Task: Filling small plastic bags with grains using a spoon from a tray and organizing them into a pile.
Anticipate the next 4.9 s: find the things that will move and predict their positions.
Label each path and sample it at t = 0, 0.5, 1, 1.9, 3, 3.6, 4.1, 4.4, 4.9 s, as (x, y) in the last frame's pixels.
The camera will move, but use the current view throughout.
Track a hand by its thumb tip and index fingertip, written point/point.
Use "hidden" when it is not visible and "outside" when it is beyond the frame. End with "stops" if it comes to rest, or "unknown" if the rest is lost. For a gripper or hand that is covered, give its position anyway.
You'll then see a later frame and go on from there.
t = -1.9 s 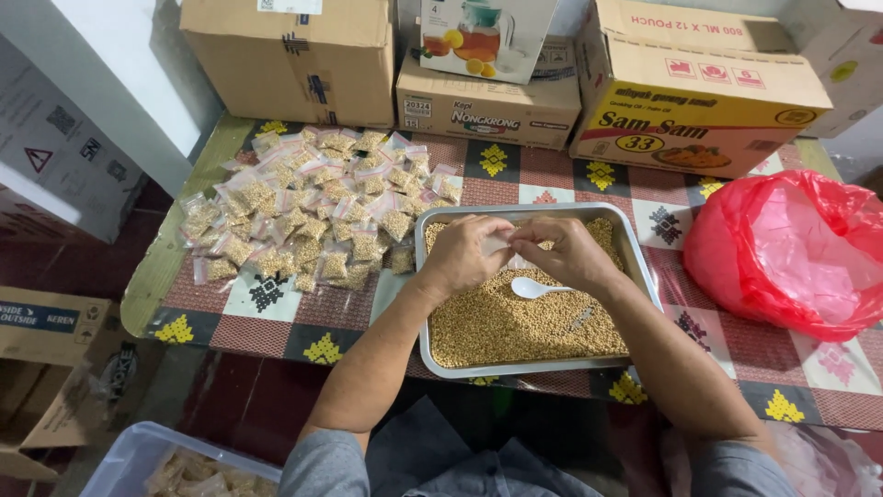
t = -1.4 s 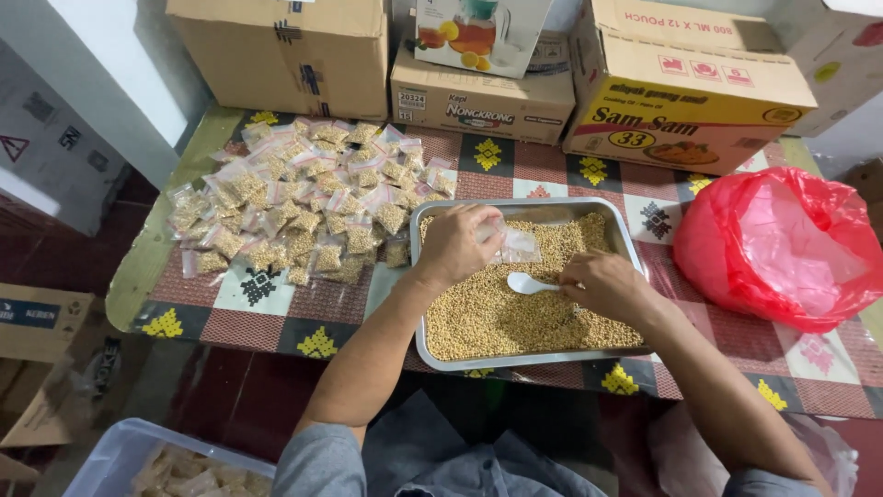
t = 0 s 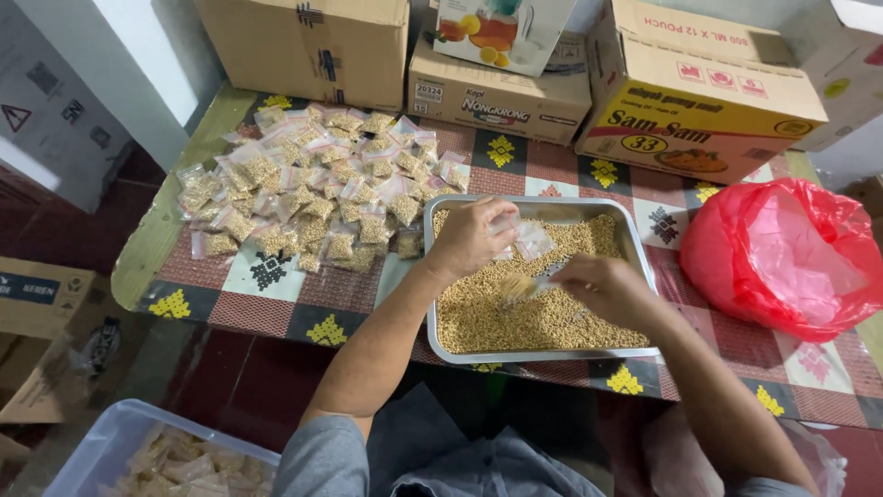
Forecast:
white plastic spoon: (538, 284) (575, 231) (570, 226) (526, 280) stops
small clear zip bag: (504, 225) (518, 233) (519, 233) (512, 209) (524, 231) hidden hidden hidden hidden
small clear zip bag: hidden hidden hidden hidden hidden (528, 237) (526, 212) (523, 215) (527, 233)
left hand: (513, 234)/(518, 217) (525, 248)/(529, 231) (531, 251)/(529, 231) (526, 222)/(523, 208) (530, 228)/(532, 231) (443, 185)/(446, 184) (524, 221)/(515, 221) (523, 214)/(514, 218) (518, 222)/(515, 231)
right hand: (564, 284)/(550, 282) (606, 239)/(597, 229) (601, 224)/(601, 228) (547, 255)/(542, 248) (522, 231)/(521, 230) (537, 234)/(536, 228) (526, 224)/(517, 232) (523, 232)/(515, 239) (545, 229)/(532, 224)

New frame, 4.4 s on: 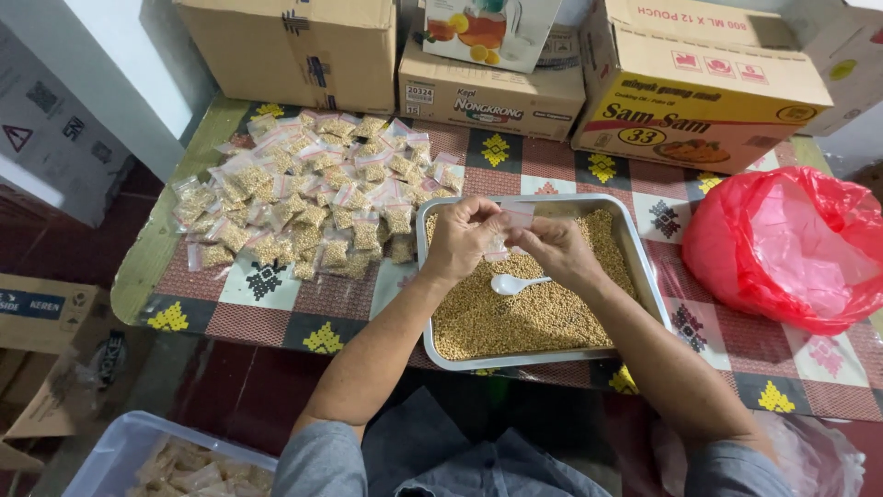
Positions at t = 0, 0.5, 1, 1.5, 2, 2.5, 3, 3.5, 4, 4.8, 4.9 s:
white plastic spoon: (520, 283) (520, 283) (520, 283) (520, 283) (522, 272) (487, 319) (557, 242) (555, 224) (551, 223) (517, 286) (517, 286)
small clear zip bag: (515, 218) (519, 237) (509, 239) (497, 232) (492, 226) (491, 221) (500, 230) (503, 235) (507, 235) (505, 219) (511, 224)
left hand: (514, 217)/(506, 222) (510, 225)/(508, 235) (527, 244)/(514, 220) (513, 235)/(508, 222) (508, 226)/(502, 216) (505, 231)/(503, 215) (512, 242)/(510, 223) (516, 248)/(514, 228) (515, 251)/(514, 227) (523, 237)/(508, 216) (529, 240)/(512, 218)
right hand: (515, 236)/(507, 243) (537, 232)/(524, 227) (530, 247)/(512, 240) (540, 249)/(526, 238) (546, 277)/(544, 272) (501, 317)/(491, 318) (583, 242)/(571, 238) (581, 229)/(584, 230) (577, 221)/(589, 230) (526, 249)/(526, 235) (517, 239)/(521, 227)

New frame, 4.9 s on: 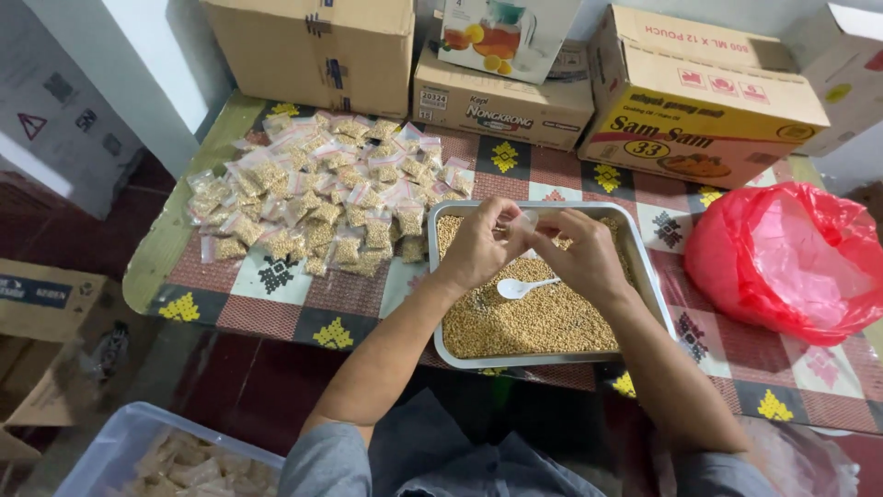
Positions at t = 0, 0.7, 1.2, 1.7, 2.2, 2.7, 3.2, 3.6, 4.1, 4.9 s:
white plastic spoon: (527, 286) (527, 286) (527, 286) (527, 286) (527, 286) (527, 286) (522, 279) (532, 276) (560, 232) (562, 335)
small clear zip bag: (521, 225) (523, 239) (523, 244) (524, 246) (525, 250) (485, 216) hidden hidden hidden hidden
small clear zip bag: (539, 248) (539, 248) (539, 248) (539, 248) (539, 248) (539, 248) (539, 248) (539, 248) (539, 248) (549, 290)
left hand: (539, 242)/(523, 220) (526, 237)/(527, 239) (525, 237)/(525, 238) (525, 236)/(525, 237) (527, 239)/(526, 242) (493, 211)/(494, 218) (386, 169)/(386, 167) (500, 243)/(496, 240) (488, 249)/(489, 244) (533, 297)/(524, 287)
right hand: (527, 240)/(531, 229) (527, 236)/(526, 237) (527, 238)/(527, 238) (530, 236)/(529, 238) (527, 238)/(527, 239) (542, 241)/(536, 240) (541, 291)/(540, 282) (556, 283)/(557, 281) (580, 247)/(572, 241) (578, 333)/(569, 330)

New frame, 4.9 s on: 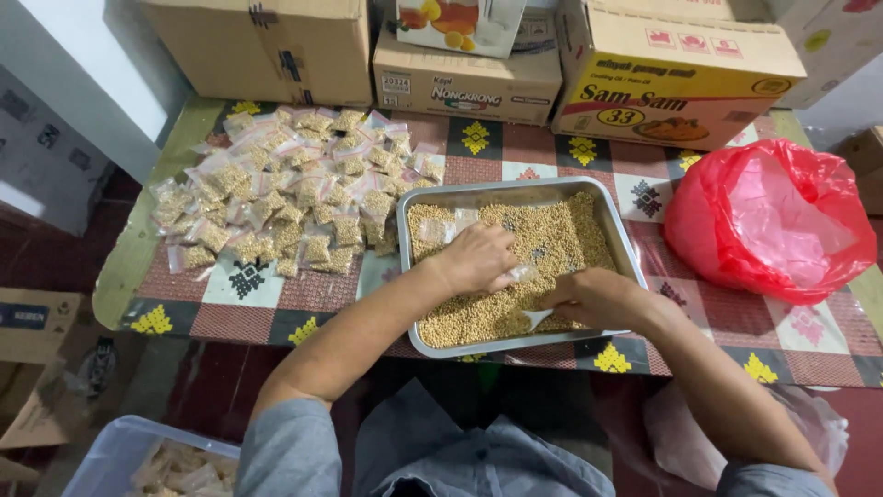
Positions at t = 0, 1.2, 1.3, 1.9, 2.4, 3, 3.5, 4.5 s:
small clear zip bag: (519, 273) (497, 282) (499, 279) (524, 207) (519, 219) (519, 220) (512, 225) (512, 216)
left hand: (509, 280)/(500, 271) (485, 215)/(482, 225) (487, 212)/(484, 219) (521, 203)/(526, 209) (522, 210)/(516, 212) (518, 211)/(524, 226) (515, 203)/(512, 232) (524, 216)/(521, 207)
right hand: (554, 313)/(546, 310) (500, 290)/(498, 279) (505, 288)/(499, 272) (537, 203)/(532, 208) (534, 209)/(534, 214) (530, 229)/(526, 216) (524, 228)/(525, 216) (529, 215)/(521, 216)

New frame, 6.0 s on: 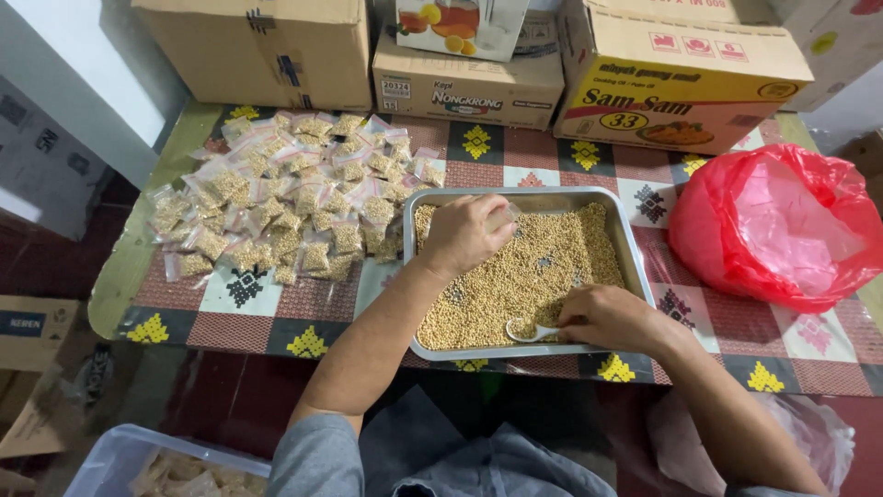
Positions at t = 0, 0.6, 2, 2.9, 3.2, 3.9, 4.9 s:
white plastic spoon: (544, 331) (529, 303) (571, 218) (573, 222) (562, 212) (521, 297) (521, 297)
right hand: (561, 336)/(562, 332) (552, 303)/(545, 305) (592, 212)/(602, 225) (601, 222)/(590, 218) (584, 211)/(584, 211) (544, 255)/(537, 226) (519, 220)/(520, 196)

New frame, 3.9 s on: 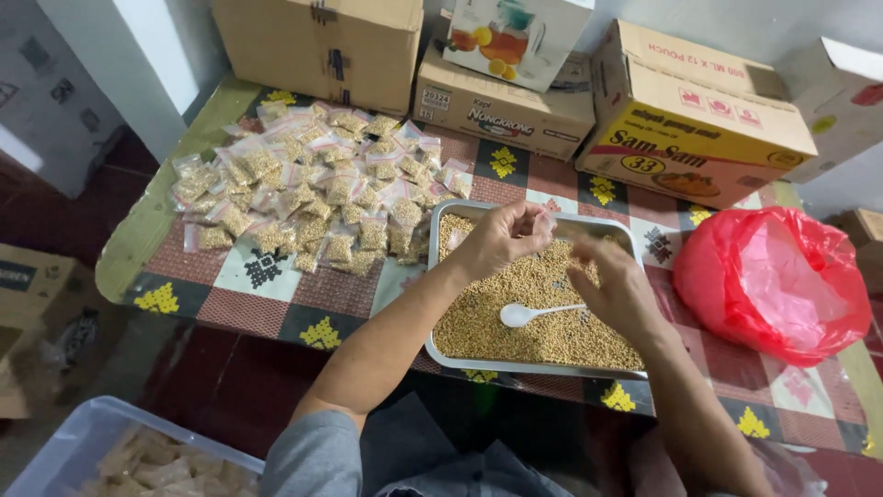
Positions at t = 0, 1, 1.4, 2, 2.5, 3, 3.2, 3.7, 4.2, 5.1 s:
small clear zip bag: (537, 221) (553, 229) (554, 239) (550, 245) (553, 248) hidden hidden hidden hidden hidden
small clear zip bag: hidden hidden hidden hidden hidden (495, 246) (495, 246) (518, 258) (544, 271) (549, 262)
left hand: (547, 241)/(547, 228) (551, 235)/(551, 230) (554, 242)/(555, 241) (552, 250)/(553, 251) (554, 245)/(558, 248) (420, 171)/(418, 147) (485, 213)/(484, 214) (493, 252)/(485, 253) (546, 267)/(541, 274) (553, 259)/(548, 267)
right hand: (569, 275)/(567, 246) (552, 238)/(558, 215) (552, 240)/(552, 239) (552, 249)/(555, 246) (563, 254)/(559, 244) (573, 261)/(570, 251) (585, 271)/(583, 271) (576, 264)/(570, 255) (557, 277)/(551, 272) (560, 258)/(561, 248)

